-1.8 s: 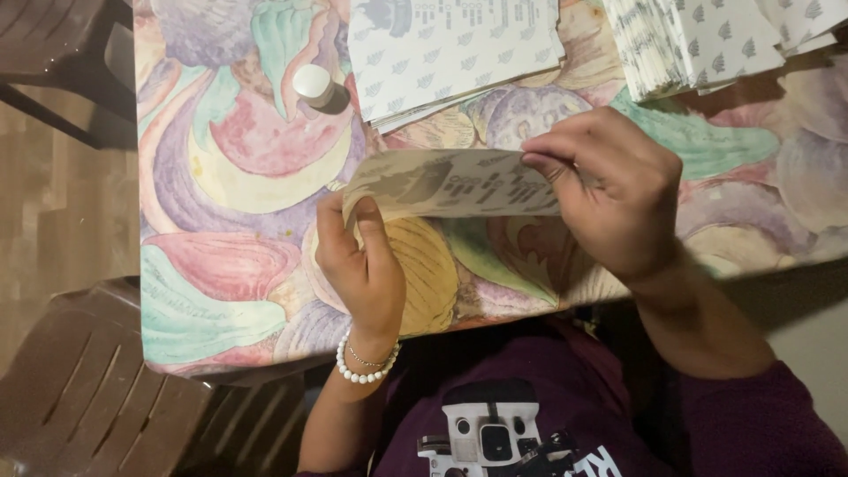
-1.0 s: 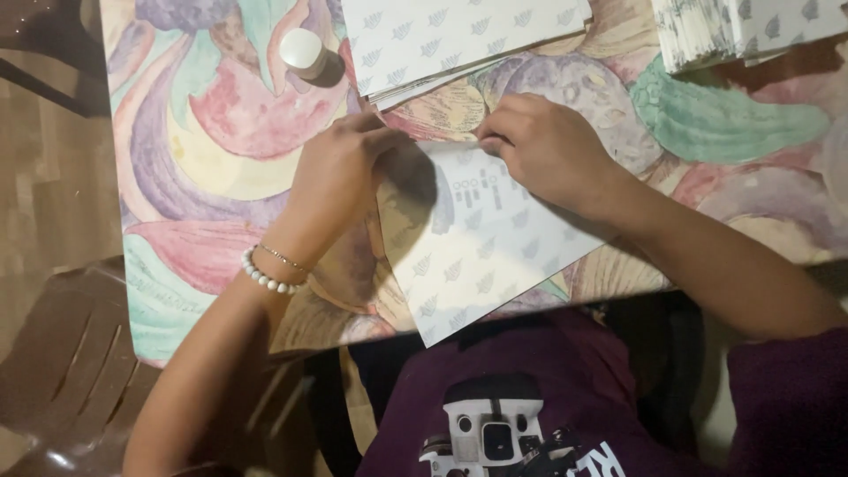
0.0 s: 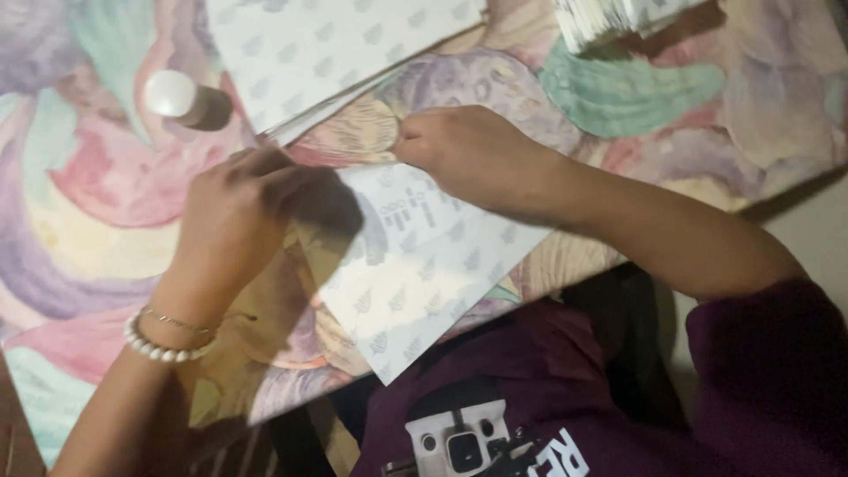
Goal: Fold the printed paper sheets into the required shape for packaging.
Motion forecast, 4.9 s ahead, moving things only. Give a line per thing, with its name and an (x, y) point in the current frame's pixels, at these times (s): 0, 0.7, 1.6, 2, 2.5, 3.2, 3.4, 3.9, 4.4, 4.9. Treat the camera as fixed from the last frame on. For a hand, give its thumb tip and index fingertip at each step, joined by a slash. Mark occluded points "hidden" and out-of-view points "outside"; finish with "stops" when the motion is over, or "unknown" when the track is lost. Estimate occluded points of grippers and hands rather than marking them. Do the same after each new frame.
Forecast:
white printed paper sheet: (408, 254) (412, 252) (414, 250) (411, 254) (405, 256) (410, 245) (410, 244) (418, 237) (423, 238) (424, 235)
left hand: (292, 194)/(300, 198) (295, 197)/(312, 186) (306, 200)/(312, 204) (270, 214)/(295, 207) (302, 233)/(324, 173) (320, 230)/(350, 171) (317, 233)/(349, 179) (346, 233)/(367, 163) (354, 217)/(386, 159) (365, 214)/(400, 150)
right hand: (412, 151)/(412, 166) (416, 159)/(412, 174) (416, 173)/(366, 174) (415, 166)/(353, 170) (424, 173)/(350, 175) (477, 158)/(391, 155) (473, 157)/(395, 157) (499, 141)/(464, 140) (502, 146)/(435, 146) (500, 145)/(424, 143)

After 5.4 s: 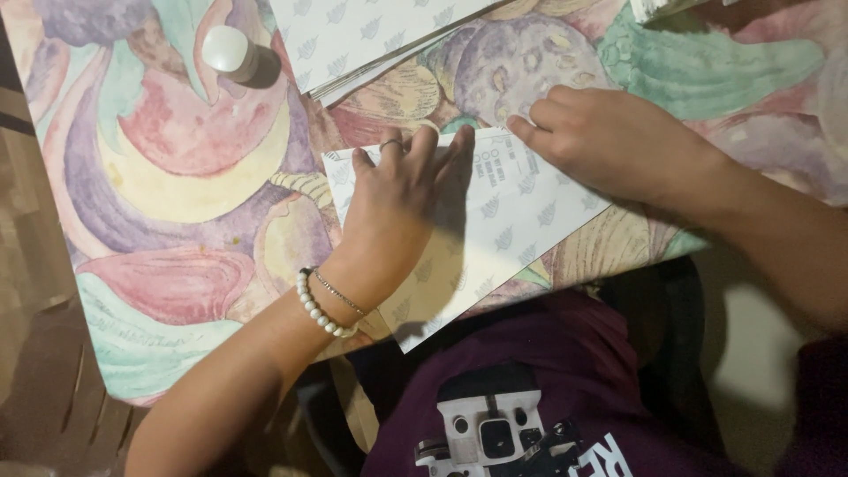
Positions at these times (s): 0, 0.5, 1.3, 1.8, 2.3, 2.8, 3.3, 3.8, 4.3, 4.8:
white printed paper sheet: (469, 219) (469, 218) (473, 222) (465, 220) (477, 215) (483, 215) (530, 164) (461, 120) (510, 194) (502, 186)
left hand: (412, 201)/(465, 127) (414, 201)/(465, 128) (428, 204)/(468, 130) (411, 206)/(393, 148) (484, 165)/(466, 76) (502, 112)/(522, 97) (488, 118)/(479, 112) (354, 172)/(364, 159) (340, 173)/(342, 135) (363, 181)/(372, 176)
right hand: (567, 135)/(516, 118) (580, 136)/(533, 124) (546, 153)/(500, 115) (572, 141)/(509, 120) (685, 111)/(664, 65) (651, 120)/(659, 49) (651, 135)/outside (520, 182)/(581, 61) (539, 132)/(440, 108) (472, 145)/(422, 118)

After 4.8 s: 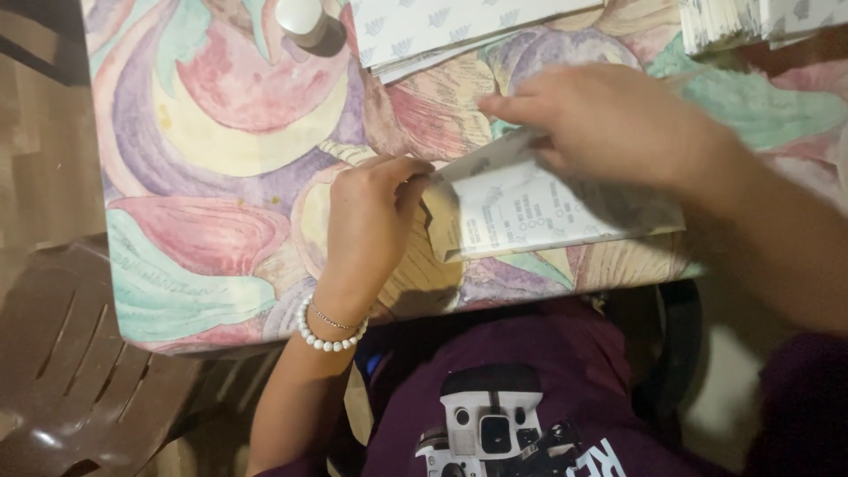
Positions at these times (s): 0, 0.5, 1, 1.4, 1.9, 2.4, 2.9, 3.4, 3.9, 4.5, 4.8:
white printed paper sheet: (556, 199) (571, 171) (594, 191) (590, 192) (582, 191) (586, 192) (582, 193) (581, 195) (582, 199) (592, 196) (587, 187)
left hand: (422, 175)/(431, 172) (424, 181)/(435, 176) (458, 245)/(464, 240) (455, 248)/(458, 244) (453, 254)/(455, 248) (447, 255)/(459, 249) (467, 258)/(482, 246) (462, 260)/(475, 257) (460, 260)/(486, 251) (469, 269)/(488, 245) (465, 267)/(483, 244)
right hand: (534, 156)/(487, 124) (509, 290)/(498, 260) (513, 289)/(503, 258) (535, 267)/(513, 250) (541, 245)/(532, 234) (525, 253)/(508, 236) (538, 247)/(525, 232) (577, 243)/(568, 237) (616, 242)/(598, 231) (513, 269)/(497, 204) (507, 258)/(505, 190)

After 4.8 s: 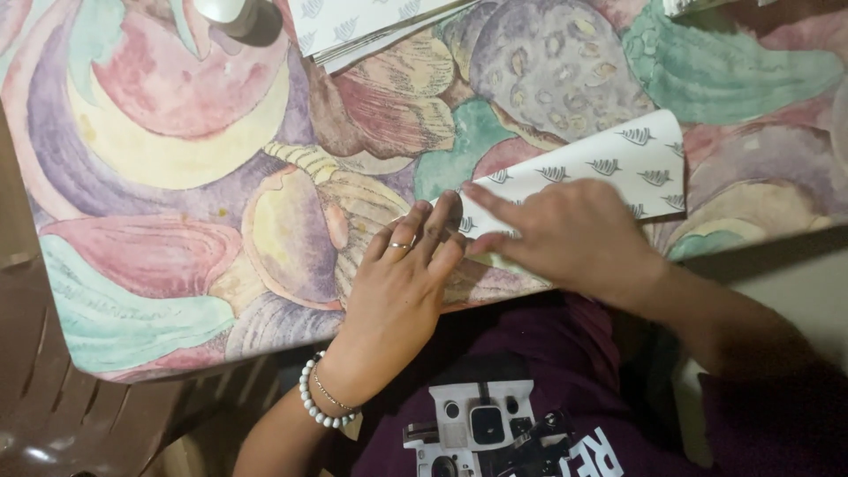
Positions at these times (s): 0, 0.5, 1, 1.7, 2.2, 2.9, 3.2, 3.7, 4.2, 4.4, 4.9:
white printed paper sheet: (563, 176) (557, 188) (538, 188) (539, 186) (531, 185) (525, 192) (535, 191) (540, 186) (550, 196) (554, 202) (549, 210)
left hand: (438, 269)/(456, 244) (420, 277)/(469, 250) (445, 269)/(466, 253) (450, 250)/(456, 248) (438, 259)/(450, 245) (436, 272)/(472, 248) (441, 269)/(477, 247) (431, 273)/(477, 243) (438, 272)/(477, 247) (444, 274)/(479, 252) (441, 277)/(441, 235)
right hand: (481, 257)/(478, 181) (632, 144)/(631, 127) (572, 234)/(559, 224) (596, 225)/(596, 217) (509, 239)/(491, 177) (597, 163)/(615, 131) (604, 221)/(582, 216) (535, 238)/(507, 186) (624, 142)/(630, 126) (587, 154)/(588, 118) (567, 168)/(573, 155)

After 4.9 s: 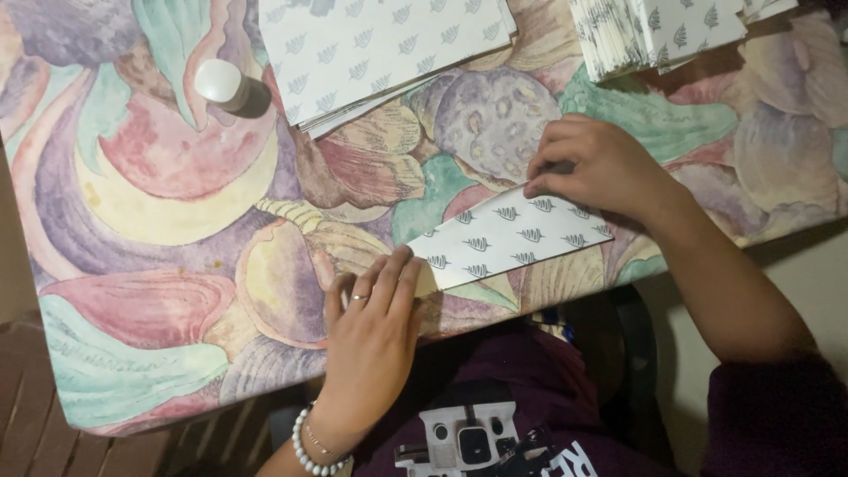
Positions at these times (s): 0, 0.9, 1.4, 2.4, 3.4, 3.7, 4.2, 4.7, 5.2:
white printed paper sheet: (510, 232) (636, 43) outside outside stops
white printed paper sheet: (378, 46) (378, 46) (378, 46) (307, 27) (316, 25) (328, 20) (326, 26) (320, 33) (412, 5)
left hand: (419, 301)/(416, 261) (380, 319)/(320, 255) (362, 305)/(303, 236) (296, 74)/(266, 57) (321, 80)/(281, 42) (323, 74)/(308, 99) (319, 72)/(315, 77) (332, 75)/(295, 24) (348, 97)/(349, 78)
right hand: (526, 195)/(531, 184) (699, 23)/(705, 22) outside (368, 56)/outside (357, 38)/(360, 32) (367, 15)/(371, 13) (362, 40)/(367, 33) (366, 63)/(367, 37) outside

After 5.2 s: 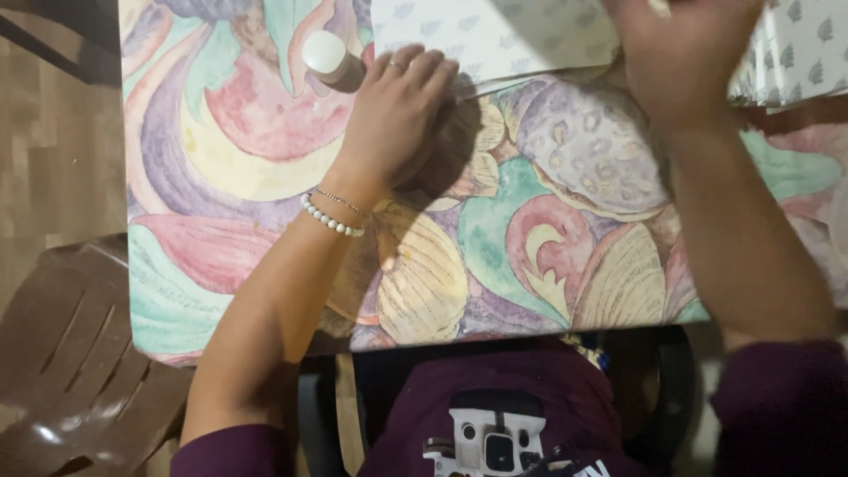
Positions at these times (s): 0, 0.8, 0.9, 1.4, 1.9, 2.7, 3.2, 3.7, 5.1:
white printed paper sheet: (563, 24) (541, 179) (545, 172) (547, 189) (547, 181) (557, 167) (558, 191) (556, 172) (529, 164)
left hand: (444, 97)/(448, 79) (446, 186)/(432, 195) (443, 176)/(418, 179) (414, 196)/(422, 190) (418, 179)/(418, 174) (417, 199)/(428, 189) (402, 197)/(410, 189) (402, 193)/(413, 179) (405, 193)/(408, 177)
right hand: (568, 12)/(582, 11) (659, 191)/(771, 104) (637, 180)/(701, 105) (637, 209)/(736, 129) (631, 193)/(723, 125) (634, 200)/(731, 150) (637, 212)/(740, 140) (618, 196)/(715, 134) (602, 120)/(634, 100)

